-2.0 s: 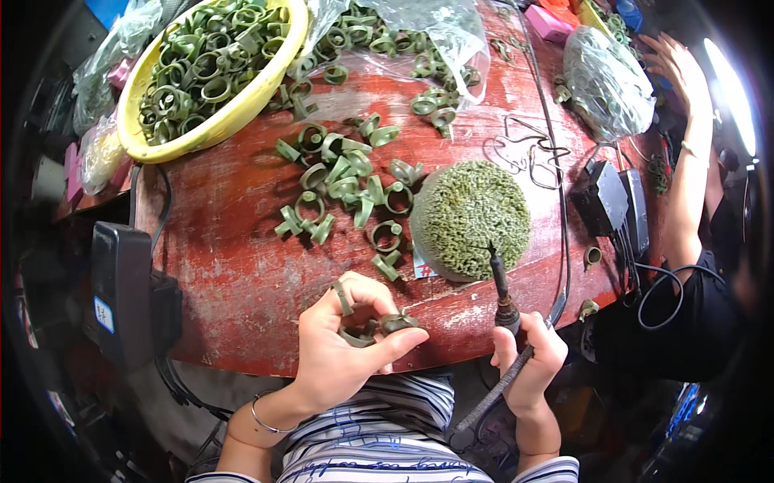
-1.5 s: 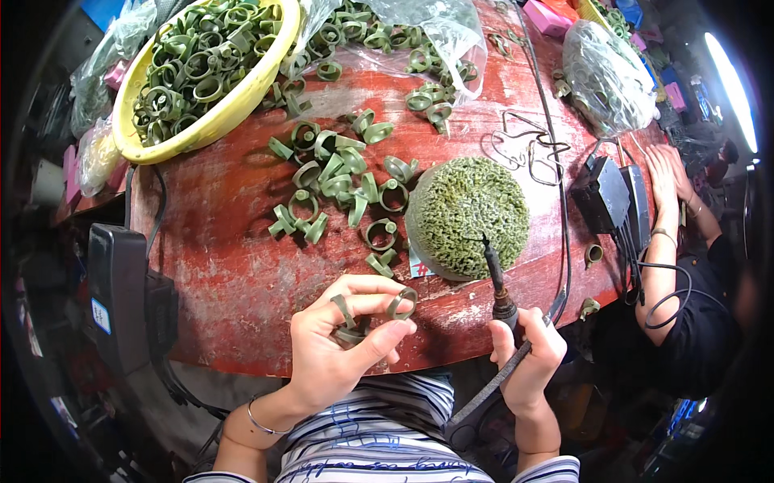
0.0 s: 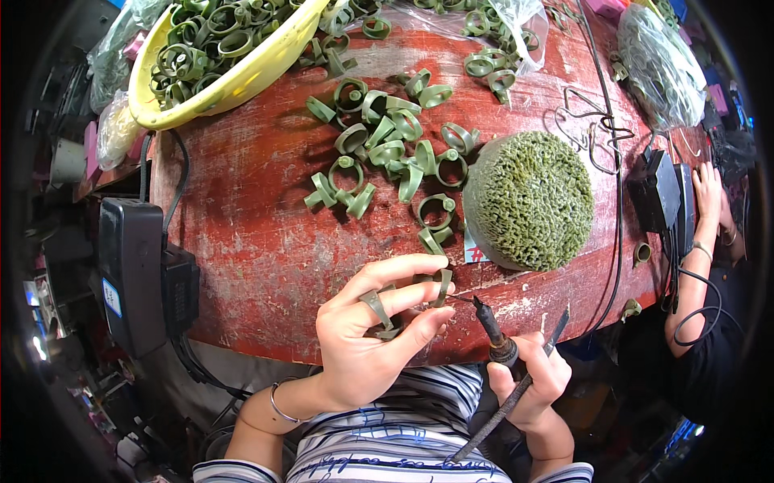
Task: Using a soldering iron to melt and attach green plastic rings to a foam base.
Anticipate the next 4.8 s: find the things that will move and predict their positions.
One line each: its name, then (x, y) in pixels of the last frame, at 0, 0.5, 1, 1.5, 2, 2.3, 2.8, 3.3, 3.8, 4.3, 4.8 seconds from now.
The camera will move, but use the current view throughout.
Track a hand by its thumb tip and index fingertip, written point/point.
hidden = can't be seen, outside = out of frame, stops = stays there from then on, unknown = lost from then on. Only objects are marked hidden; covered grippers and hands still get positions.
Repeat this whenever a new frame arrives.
black soldering iron: (498, 342) (499, 343) (498, 343) (499, 343) (498, 341) (499, 342) (583, 295) (611, 183) (613, 207) stops
flat metal file: (513, 396) (514, 396) (514, 397) (513, 396) (513, 395) (513, 396) (566, 380) (605, 243) (467, 317) (543, 477) (559, 435)
bunch of green plastic rings: (381, 318) (381, 317) (380, 318) (381, 316) (382, 316) (381, 316) (374, 315) (339, 309) (322, 296) (335, 321) (348, 307)
green plastic ring: (443, 287) (442, 287) (442, 286) (442, 285) (443, 285) (443, 285) (433, 286) (391, 288) (355, 278) (375, 299) (386, 286)
green plastic ring: (433, 240) (433, 240) (433, 240) (433, 240) (433, 240) (433, 240) (433, 240) (433, 240) (422, 259) (409, 344) (437, 328)
left hand: (439, 311)/(447, 284) (440, 310)/(446, 285) (440, 310)/(446, 286) (440, 309)/(449, 284) (435, 308)/(443, 285) (433, 309)/(441, 286) (437, 311)/(434, 291) (395, 305)/(416, 306) (386, 302)/(393, 272) (401, 380)/(427, 309) (432, 366)/(453, 300)
right hand: (478, 365)/(508, 340) (479, 365)/(507, 341) (479, 365)/(507, 342) (480, 363)/(508, 341) (480, 364)/(508, 341) (480, 365)/(508, 342) (564, 315)/(570, 310) (617, 195)/(623, 184) (448, 274)/(451, 247) (548, 481)/(516, 314) (496, 410)/(527, 356)

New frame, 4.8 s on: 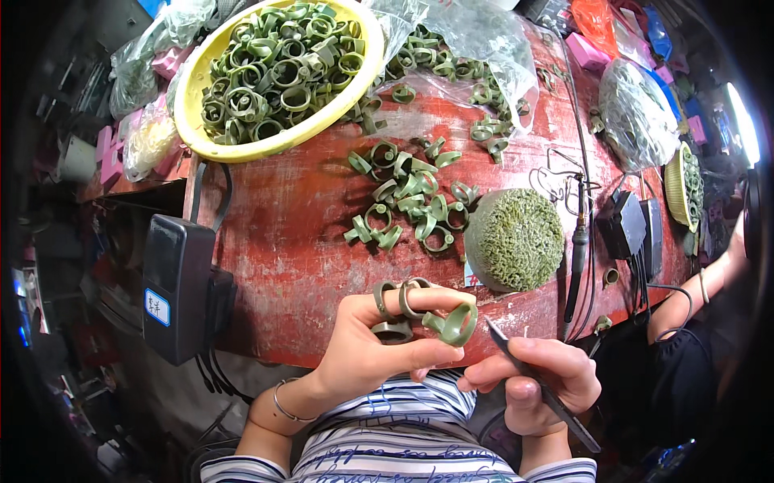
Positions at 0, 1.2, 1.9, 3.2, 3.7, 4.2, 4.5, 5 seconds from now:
flat metal file: (541, 386) (544, 391) (527, 339) (524, 352) (516, 353) (522, 353) (535, 356) (568, 376)
bunch of green plastic rings: (387, 314) (400, 317) (367, 299) (367, 308) (363, 311) (378, 305) (397, 310) (397, 300)
green plastic ring: (415, 298) (433, 309) (393, 282) (399, 288) (397, 292) (403, 293) (424, 302) (421, 276)
green plastic ring: (452, 325) (466, 338) (442, 289) (430, 261) (416, 255) (423, 256) (458, 280) (459, 269)
green plastic ring: (437, 238) (437, 238) (437, 238) (454, 315) (452, 317) (465, 316) (472, 323) (460, 318)
left hand: (448, 352)/(460, 308) (462, 350)/(479, 323) (441, 310)/(442, 261) (456, 343)/(449, 279) (461, 344)/(456, 278) (463, 341)/(462, 301) (467, 347)/(464, 332) (461, 338)/(462, 289)
right hand: (496, 375)/(513, 333) (482, 396)/(487, 354) (489, 294)/(494, 267) (467, 330)/(484, 295) (467, 326)/(482, 294) (471, 317)/(477, 289) (490, 316)/(504, 288) (522, 372)/(512, 324)

